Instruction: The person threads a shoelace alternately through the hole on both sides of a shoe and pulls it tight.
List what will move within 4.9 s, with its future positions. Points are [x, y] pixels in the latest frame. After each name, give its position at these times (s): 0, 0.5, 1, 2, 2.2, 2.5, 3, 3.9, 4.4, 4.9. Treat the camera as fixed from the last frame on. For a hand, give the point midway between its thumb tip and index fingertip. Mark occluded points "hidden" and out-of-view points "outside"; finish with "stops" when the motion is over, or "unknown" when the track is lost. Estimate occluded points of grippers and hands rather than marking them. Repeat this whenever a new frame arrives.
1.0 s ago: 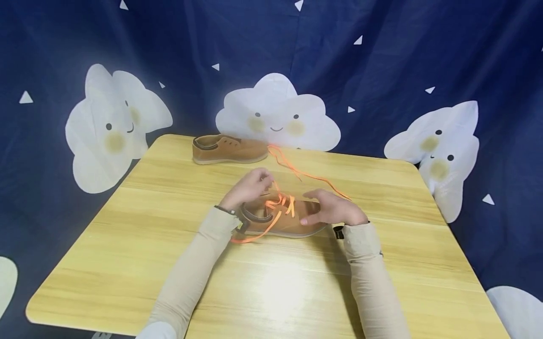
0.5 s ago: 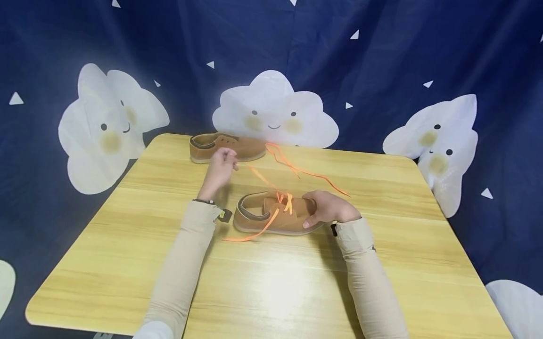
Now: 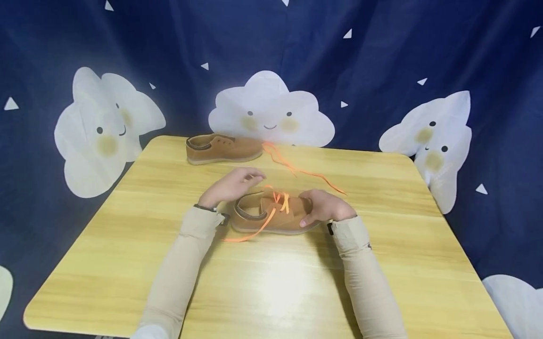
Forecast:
brown leather shoe: [275, 214] [276, 215] [277, 215] [275, 217] [276, 216] [276, 216] [277, 214] [278, 214] [279, 214] [286, 212]
orange shoelace: [277, 201] [278, 201] [279, 202] [274, 202] [274, 203] [276, 201] [279, 201] [280, 202] [280, 202] [288, 198]
left hand: [261, 176] [264, 187] [267, 184] [272, 183] [272, 191] [272, 189] [267, 189] [230, 192] [244, 218] [256, 213]
right hand: [297, 212] [297, 213] [289, 206] [287, 212] [287, 212] [289, 210] [295, 213] [311, 210] [313, 214] [323, 210]

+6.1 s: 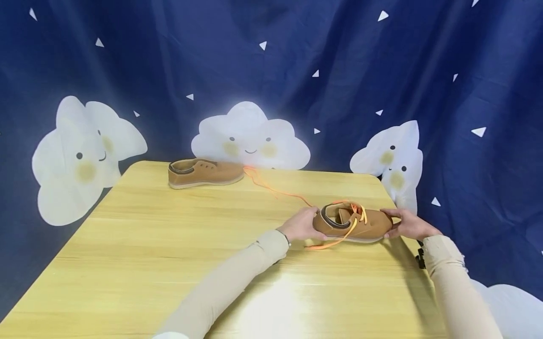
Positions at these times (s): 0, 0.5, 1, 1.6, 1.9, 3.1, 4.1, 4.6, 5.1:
brown leather shoe: [205, 174] [205, 174] [205, 174] [205, 174] [205, 174] [209, 179] [228, 214] [247, 235] [254, 237]
left hand: [324, 227] [325, 229] [267, 213] [167, 196] [163, 193] [168, 190] [187, 218] [203, 231] [214, 241]

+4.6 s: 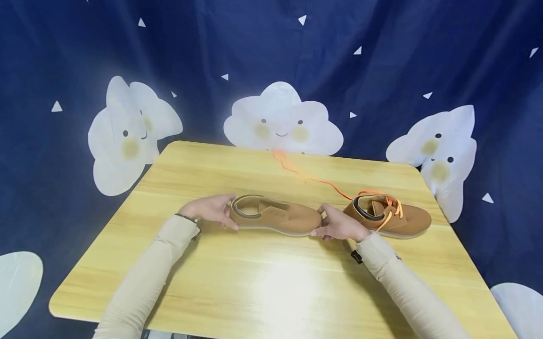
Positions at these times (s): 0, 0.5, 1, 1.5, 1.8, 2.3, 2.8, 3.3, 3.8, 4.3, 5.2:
orange shoelace: [306, 178] [306, 178] [306, 178] [306, 178] [306, 178] [306, 178] [306, 178] [290, 170] [299, 176] [294, 184] [302, 188]
left hand: [234, 210] [244, 221] [247, 212] [247, 211] [245, 213] [245, 213] [245, 212] [246, 213] [245, 211] [256, 174] [283, 187]
right hand: [312, 225] [321, 227] [321, 221] [320, 218] [330, 196] [328, 172] [296, 170] [292, 172] [289, 161] [288, 160] [307, 183]

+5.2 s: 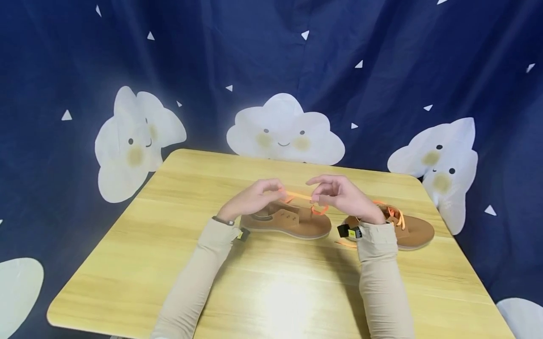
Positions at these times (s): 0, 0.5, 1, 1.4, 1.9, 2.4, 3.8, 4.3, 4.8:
orange shoelace: [305, 198] [309, 208] [323, 203] [309, 222] [325, 220] [324, 232] [307, 243] stops
left hand: [285, 196] [291, 209] [281, 206] [287, 212] [277, 211] [281, 216] [295, 216] stops
right hand: [309, 192] [296, 210] [321, 214] [298, 215] [320, 229] [304, 230] [293, 232] [291, 227] [295, 222]

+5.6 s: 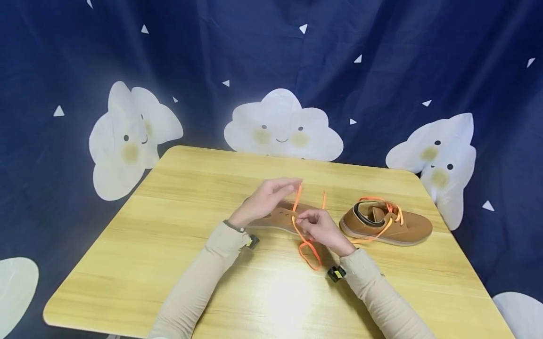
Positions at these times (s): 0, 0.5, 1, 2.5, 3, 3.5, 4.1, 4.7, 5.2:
orange shoelace: [303, 238] [300, 236] [300, 237] [300, 238] [298, 238] [294, 234] [290, 222] [292, 214] [294, 205]
left hand: [297, 184] [299, 186] [290, 202] [296, 198] [296, 189] [296, 192] [282, 212] stops
right hand: [295, 223] [296, 196] [301, 194] [293, 204] [295, 205] [293, 193] [294, 185] [303, 174] [318, 167]

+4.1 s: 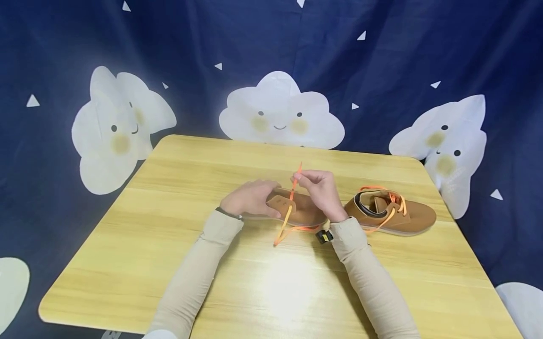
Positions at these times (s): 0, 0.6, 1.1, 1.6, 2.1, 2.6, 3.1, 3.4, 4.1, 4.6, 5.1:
orange shoelace: [288, 215] [290, 207] [292, 198] [292, 194] [295, 190] [299, 191] [294, 201] [292, 203] [292, 203] [295, 206] [293, 208]
right hand: [293, 176] [301, 165] [317, 158] [339, 158] [346, 160] [317, 173] [298, 201] [297, 210] stops

